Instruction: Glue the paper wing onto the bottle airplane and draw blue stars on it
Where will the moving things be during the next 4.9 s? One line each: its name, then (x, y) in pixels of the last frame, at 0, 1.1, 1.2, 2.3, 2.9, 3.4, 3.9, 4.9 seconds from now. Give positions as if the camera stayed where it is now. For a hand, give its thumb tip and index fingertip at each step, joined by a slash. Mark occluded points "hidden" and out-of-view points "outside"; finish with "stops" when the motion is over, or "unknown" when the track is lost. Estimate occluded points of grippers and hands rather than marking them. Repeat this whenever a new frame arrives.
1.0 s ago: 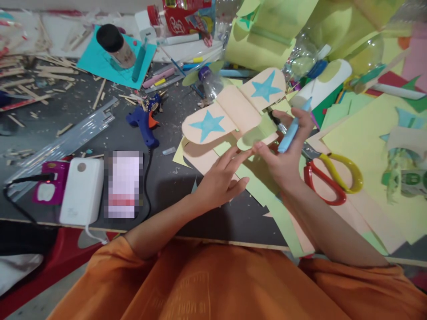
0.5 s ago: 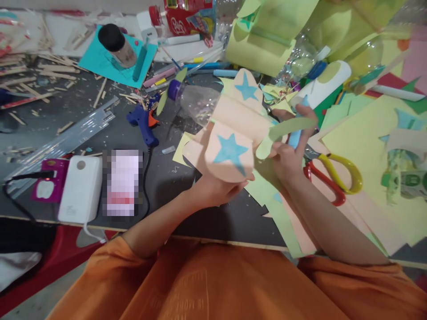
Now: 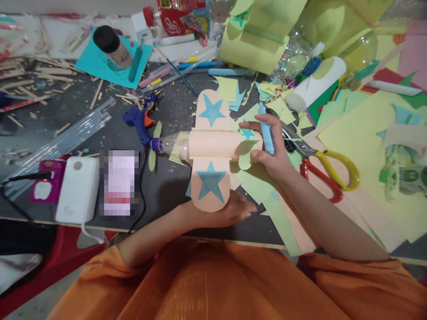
bottle airplane with star-decorated paper wings: (208, 145) (210, 138) stops
light blue marker: (266, 132) (263, 111) (267, 108) (293, 132) (290, 134) (303, 130) (335, 126) (288, 151)
left hand: (247, 216)/(248, 213) (204, 153)/(213, 135) (204, 153)/(212, 135) (199, 150)/(211, 132) (200, 150)/(212, 131) (201, 151)/(213, 130) (199, 151)/(212, 132) (203, 152)/(212, 133)
right hand: (251, 156)/(248, 119) (238, 117)/(250, 98) (245, 115)/(259, 97) (252, 134)/(262, 137) (253, 135)/(262, 140) (263, 132)/(273, 137) (285, 121)/(288, 123) (267, 145)/(264, 143)

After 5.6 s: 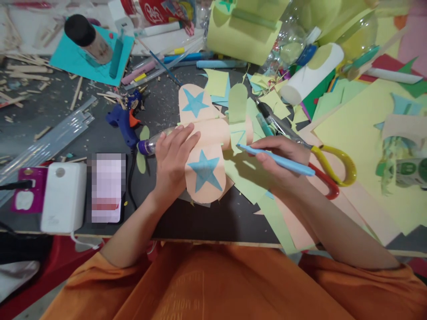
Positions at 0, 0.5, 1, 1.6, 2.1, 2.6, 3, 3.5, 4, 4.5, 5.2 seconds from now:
light blue marker: (277, 160) (292, 126) (285, 130) (279, 145) (287, 127) (293, 131) (295, 132) (278, 138) (292, 136) (289, 126) (290, 127)
right hand: (249, 155)/(246, 153) (243, 124)/(250, 128) (238, 128)/(247, 136) (238, 145)/(246, 154) (242, 123)/(249, 130) (242, 135)/(251, 142) (244, 138)/(255, 144) (237, 138)/(240, 142) (252, 141)/(254, 145) (241, 123)/(253, 129) (243, 123)/(250, 132)

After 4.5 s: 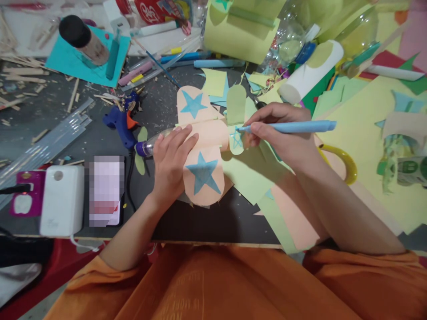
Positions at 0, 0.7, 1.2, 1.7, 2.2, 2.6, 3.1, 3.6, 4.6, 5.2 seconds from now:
light blue marker: (288, 127) (289, 128) (289, 130) (281, 135) (283, 134) (283, 133) (292, 129) (288, 132) stops
right hand: (239, 124)/(251, 130) (241, 124)/(249, 133) (239, 126)/(249, 137) (237, 135)/(242, 140) (237, 134)/(244, 141) (236, 133)/(243, 140) (241, 127)/(249, 136) (238, 132)/(246, 142) stops

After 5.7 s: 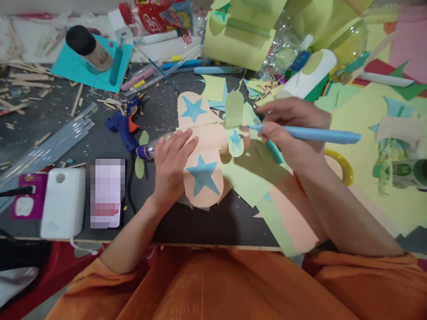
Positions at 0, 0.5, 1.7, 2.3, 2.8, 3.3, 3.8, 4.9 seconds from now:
light blue marker: (305, 132) (280, 155) (274, 156) (278, 160) (272, 161) stops
right hand: (254, 127)/(256, 116) (252, 146)/(254, 139) (245, 146)/(245, 146) (245, 151)/(246, 149) (242, 153)/(242, 157) (242, 153)/(242, 156) (241, 152)/(242, 157) (245, 151)/(244, 157)

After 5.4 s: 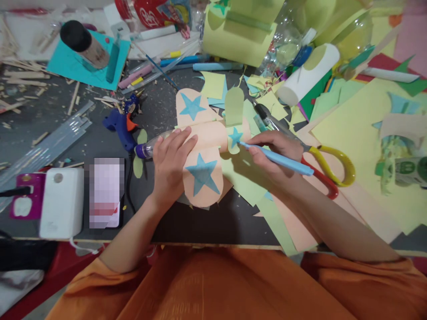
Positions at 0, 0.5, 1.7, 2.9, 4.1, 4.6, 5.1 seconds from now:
bottle airplane with star-decorated paper wings: (196, 139) (196, 139) (197, 139) (206, 132) (215, 125) (215, 123) (178, 95)
light blue marker: (277, 158) (277, 158) (279, 160) (291, 148) (294, 141) (293, 141) (257, 154)
left hand: (190, 157)/(199, 137) (189, 156)/(198, 136) (189, 157)/(199, 136) (192, 170)/(204, 147) (189, 149)/(191, 148) (208, 157)/(199, 137) (191, 134)/(188, 126)
right hand: (246, 147)/(244, 153) (247, 147)/(248, 155) (246, 149)/(248, 157) (269, 139)/(279, 122) (271, 137)/(282, 117) (266, 138)/(277, 118) (250, 141)/(238, 137)

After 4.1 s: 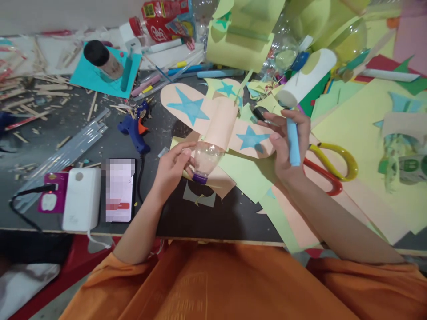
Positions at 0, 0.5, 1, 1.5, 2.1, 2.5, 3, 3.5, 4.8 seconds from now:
bottle airplane with star-decorated paper wings: (219, 127) (220, 125) (185, 101) (193, 122) (253, 99) (228, 140) (214, 133) (214, 133) (210, 112)
light blue marker: (293, 140) (290, 139) (258, 153) (228, 150) (198, 147) (172, 149) (167, 151) hidden (170, 151)
left hand: (195, 149)/(197, 148) (212, 157)/(204, 139) (196, 135)/(194, 128) (220, 149)/(217, 140) (211, 163)/(213, 164) (180, 156)/(181, 138) (186, 152)/(167, 124) (186, 151)/(166, 125) (179, 128)/(160, 101)
right hand: (271, 136)/(281, 118) (267, 137)/(276, 119) (252, 141)/(241, 138) (228, 166)/(236, 141) (299, 125)/(300, 121) (280, 140)/(272, 138) (254, 115)/(249, 119) unknown

